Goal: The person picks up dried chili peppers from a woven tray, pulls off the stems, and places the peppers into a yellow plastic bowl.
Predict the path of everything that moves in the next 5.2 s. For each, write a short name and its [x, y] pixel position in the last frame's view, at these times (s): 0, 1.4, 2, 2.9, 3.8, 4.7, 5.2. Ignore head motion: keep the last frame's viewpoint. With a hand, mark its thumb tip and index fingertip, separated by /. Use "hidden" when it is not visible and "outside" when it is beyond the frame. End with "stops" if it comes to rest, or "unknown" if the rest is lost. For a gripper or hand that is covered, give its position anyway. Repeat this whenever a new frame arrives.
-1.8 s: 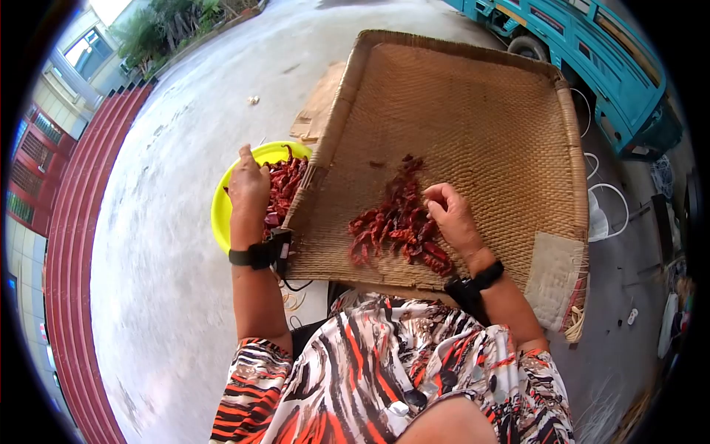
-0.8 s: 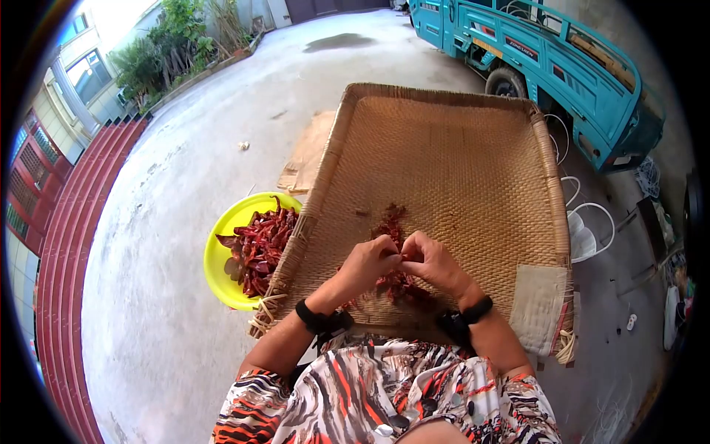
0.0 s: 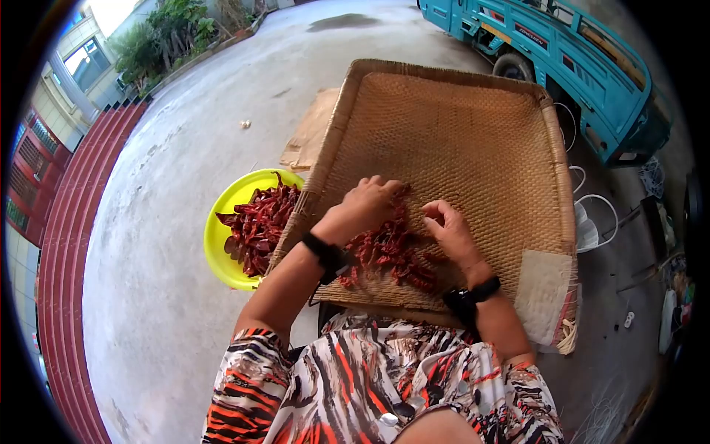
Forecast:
dried red chili pepper: hidden hidden [414, 235] [346, 185] hidden hidden hidden
dried red chili pepper: hidden hidden hidden hidden [410, 219] [406, 219] [379, 210]
left hand: [390, 214]/[397, 186] [418, 217]/[417, 212] [286, 180]/[278, 165] [345, 187]/[336, 185] [409, 224]/[407, 216] [410, 222]/[408, 225] [374, 204]/[375, 208]
right hand: [424, 218]/[423, 210] [428, 210]/[427, 213] [422, 239]/[419, 230] [424, 222]/[430, 210] [407, 232]/[410, 222] [413, 225]/[414, 222] [419, 214]/[417, 212]

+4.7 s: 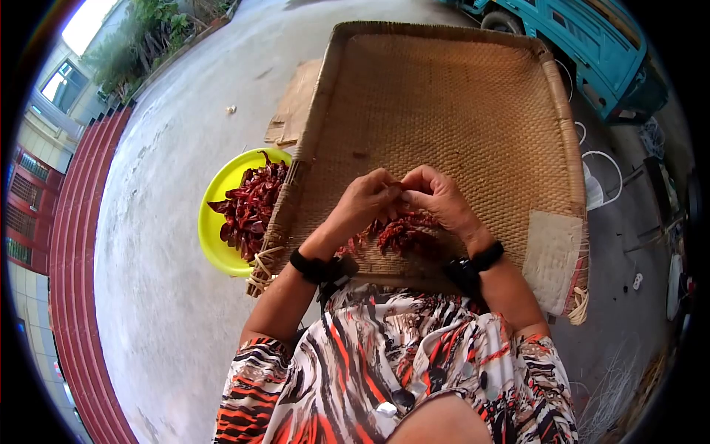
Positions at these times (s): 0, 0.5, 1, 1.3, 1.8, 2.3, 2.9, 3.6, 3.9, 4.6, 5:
dried red chili pepper: [396, 186] [365, 180] hidden hidden hidden hidden hidden hidden hidden hidden hidden
dried red chili pepper: hidden hidden hidden hidden hidden [378, 201] [401, 200] hidden hidden hidden hidden
left hand: [401, 190]/[399, 193] [358, 174]/[360, 178] [329, 169]/[342, 137] [358, 191]/[373, 174] [362, 225]/[353, 195] [379, 215]/[383, 204] [393, 210]/[397, 200] [290, 180]/[283, 169] [391, 213]/[387, 202] [299, 190]/[292, 169] [384, 209]/[376, 204]
right hand: [404, 193]/[405, 189] [410, 180]/[407, 178] [428, 168]/[423, 166] [429, 168]/[423, 167] [434, 200]/[438, 192] [417, 198]/[417, 197] [410, 202]/[406, 211] [405, 228]/[408, 221] [402, 194]/[406, 195] [397, 216]/[391, 206] [387, 217]/[390, 206]

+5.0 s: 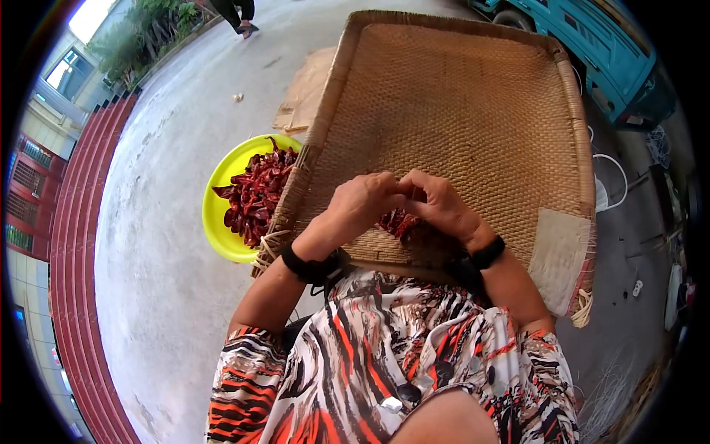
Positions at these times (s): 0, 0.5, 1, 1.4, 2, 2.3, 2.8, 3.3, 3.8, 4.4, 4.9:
dried red chili pepper: [404, 193] [335, 156] hidden hidden hidden hidden hidden hidden hidden hidden hidden
dried red chili pepper: hidden hidden hidden hidden hidden hidden [398, 191] [337, 173] hidden hidden hidden
dried red chili pepper: [376, 181] [376, 181] [376, 181] [376, 181] [376, 181] [376, 181] [376, 181] [376, 181] [376, 181] [335, 160] hidden
left hand: [396, 198]/[387, 193] [325, 154]/[321, 156] [368, 203]/[365, 198] [378, 195]/[373, 192] [289, 157]/[279, 142] [380, 195]/[374, 184] [393, 198]/[391, 194] [341, 178]/[336, 172] [363, 180]/[372, 174] [332, 164]/[329, 159] [358, 182]/[354, 173]
right hand: [398, 206]/[401, 195] [422, 171]/[420, 158] [407, 201]/[402, 193] [403, 207]/[400, 199] [413, 183]/[409, 172] [411, 186]/[406, 176] [406, 195]/[401, 188] [410, 184]/[406, 180] [416, 183]/[415, 172] [420, 180]/[418, 170] [413, 191]/[412, 171]

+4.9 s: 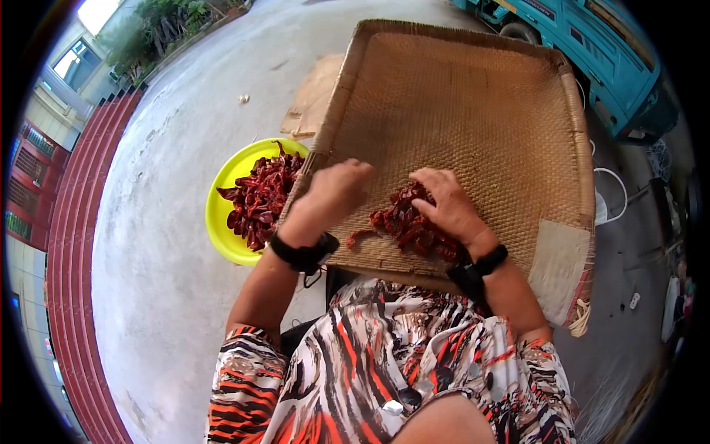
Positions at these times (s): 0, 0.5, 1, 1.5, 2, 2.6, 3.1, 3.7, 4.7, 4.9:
dried red chili pepper: hidden hidden [395, 187] [371, 192] hidden hidden hidden hidden hidden hidden
dried red chili pepper: hidden hidden [425, 181] [416, 185] [422, 174] [347, 162] hidden hidden hidden hidden
left hand: [363, 189]/[360, 180] [407, 197]/[399, 193] [386, 189]/[384, 184] [358, 195]/[350, 188] [356, 181]/[349, 157] [337, 168]/[336, 167] [381, 208]/[382, 193] [429, 187]/[427, 186] [304, 186]/[297, 166] [369, 213]/[373, 194]
right hand: [418, 200]/[417, 180] [423, 198]/[416, 190] [429, 186]/[425, 174] [424, 183]/[421, 182] [431, 178]/[425, 173] [441, 174]/[441, 167] [428, 204]/[433, 192] [425, 190]/[426, 178] [432, 205]/[431, 195] [427, 195]/[426, 182]

